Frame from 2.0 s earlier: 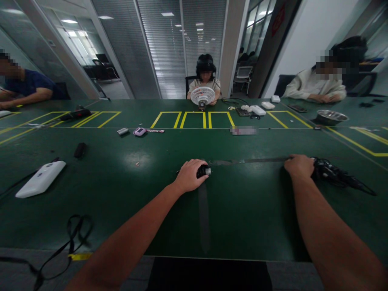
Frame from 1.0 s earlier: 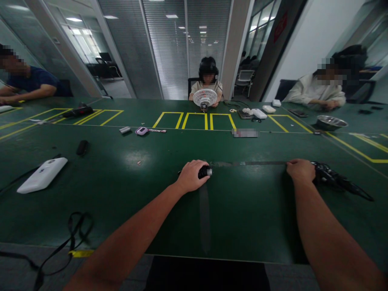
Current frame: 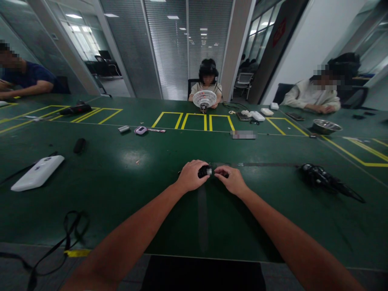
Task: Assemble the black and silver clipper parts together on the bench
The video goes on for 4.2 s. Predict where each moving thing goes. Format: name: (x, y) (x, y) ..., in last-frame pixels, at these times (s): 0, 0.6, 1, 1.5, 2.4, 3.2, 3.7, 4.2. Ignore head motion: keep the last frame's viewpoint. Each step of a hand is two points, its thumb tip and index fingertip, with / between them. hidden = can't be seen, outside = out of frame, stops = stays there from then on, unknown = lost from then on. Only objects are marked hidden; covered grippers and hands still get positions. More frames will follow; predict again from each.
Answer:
black and silver corded clipper: (204, 171) (205, 172) (205, 172) (205, 171) (204, 170) (127, 168) (85, 167) hidden

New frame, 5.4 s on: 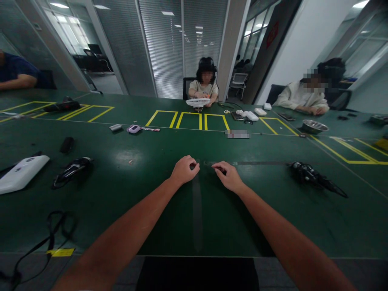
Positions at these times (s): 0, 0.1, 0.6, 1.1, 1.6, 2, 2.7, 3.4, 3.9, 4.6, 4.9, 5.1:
black and silver corded clipper: (304, 173) (304, 173) (303, 172) (302, 171) (296, 165) (246, 158) (217, 172) (217, 169) (210, 174) stops
left hand: (199, 165)/(196, 168) (199, 165)/(196, 168) (198, 165)/(196, 168) (198, 164)/(196, 168) (199, 165)/(197, 168) (199, 165)/(199, 166) (206, 173)/(209, 167) (207, 172)/(210, 165) (190, 158)/(197, 154) (214, 176)/(212, 164) (212, 174)/(211, 165) (215, 177)/(214, 168)
right hand: (217, 169)/(212, 167) (223, 166)/(218, 163) (295, 163)/(304, 158) (294, 169)/(302, 163) (289, 167)/(294, 159) (245, 162)/(244, 151) (218, 175)/(210, 165) (225, 162)/(222, 161) (223, 169)/(218, 165) (219, 173)/(212, 169) stops

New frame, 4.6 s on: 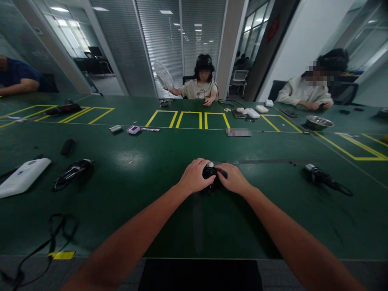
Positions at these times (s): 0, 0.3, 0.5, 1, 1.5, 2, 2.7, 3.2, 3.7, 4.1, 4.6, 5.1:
left hand: (214, 176)/(212, 163) (212, 174)/(211, 165) (215, 177)/(213, 168) (210, 180)/(214, 170) (205, 175)/(213, 169) (212, 179)/(213, 171) (211, 177)/(211, 168) (207, 176)/(207, 167) stops
right hand: (219, 173)/(212, 168) (220, 173)/(214, 170) (220, 172)/(213, 171) (220, 172)/(213, 171) (220, 173)/(214, 166) (216, 176)/(212, 168) (220, 171)/(215, 166) (274, 159)/(273, 153) (292, 171)/(289, 166) (291, 171)/(288, 166) (291, 168)/(293, 165) (284, 165)/(283, 160)

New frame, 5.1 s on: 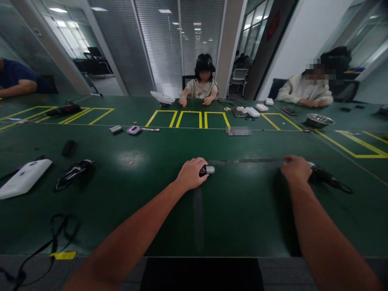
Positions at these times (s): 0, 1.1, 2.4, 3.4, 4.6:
small black clipper part: hidden (286, 167) (221, 166) (217, 170) (217, 170)
right hand: (285, 163)/(284, 159) (289, 162)/(292, 162) (223, 168)/(219, 167) (219, 172)/(216, 170) (217, 172)/(215, 171)

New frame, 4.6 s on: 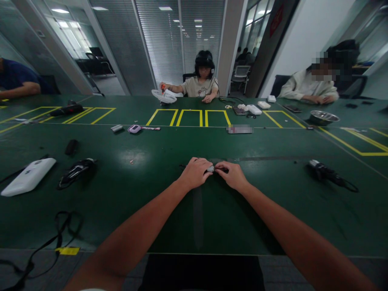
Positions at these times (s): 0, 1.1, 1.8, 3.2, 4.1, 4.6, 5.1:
black and silver corded clipper: (208, 170) (110, 165) (98, 166) stops
left hand: (211, 173)/(213, 166) (121, 162)/(119, 158) (114, 157)/(103, 158) (202, 160)/(199, 163) (199, 161)/(199, 166) stops
right hand: (216, 170)/(214, 169) (222, 166)/(218, 165) (222, 167)/(218, 165) (228, 163)/(223, 159) (250, 157)/(244, 151) (311, 157)/(317, 149) (311, 165)/(322, 166)

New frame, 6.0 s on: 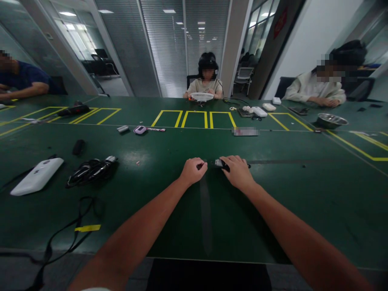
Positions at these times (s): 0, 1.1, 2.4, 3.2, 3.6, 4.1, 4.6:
black and silver corded clipper: (225, 165) (229, 171) (228, 171) (227, 176) (223, 175) (226, 174) (223, 175)
left hand: (206, 164)/(205, 170) (208, 165)/(206, 171) (225, 179)/(224, 174) (226, 176)/(222, 169) (223, 182)/(223, 168) (219, 181)/(222, 170) (218, 180)/(221, 170)
right hand: (224, 168)/(219, 159) (227, 173)/(223, 163) (231, 166)/(229, 161) (229, 168)/(223, 164) (227, 171)/(221, 164) (234, 174)/(224, 163) (230, 175)/(222, 167)

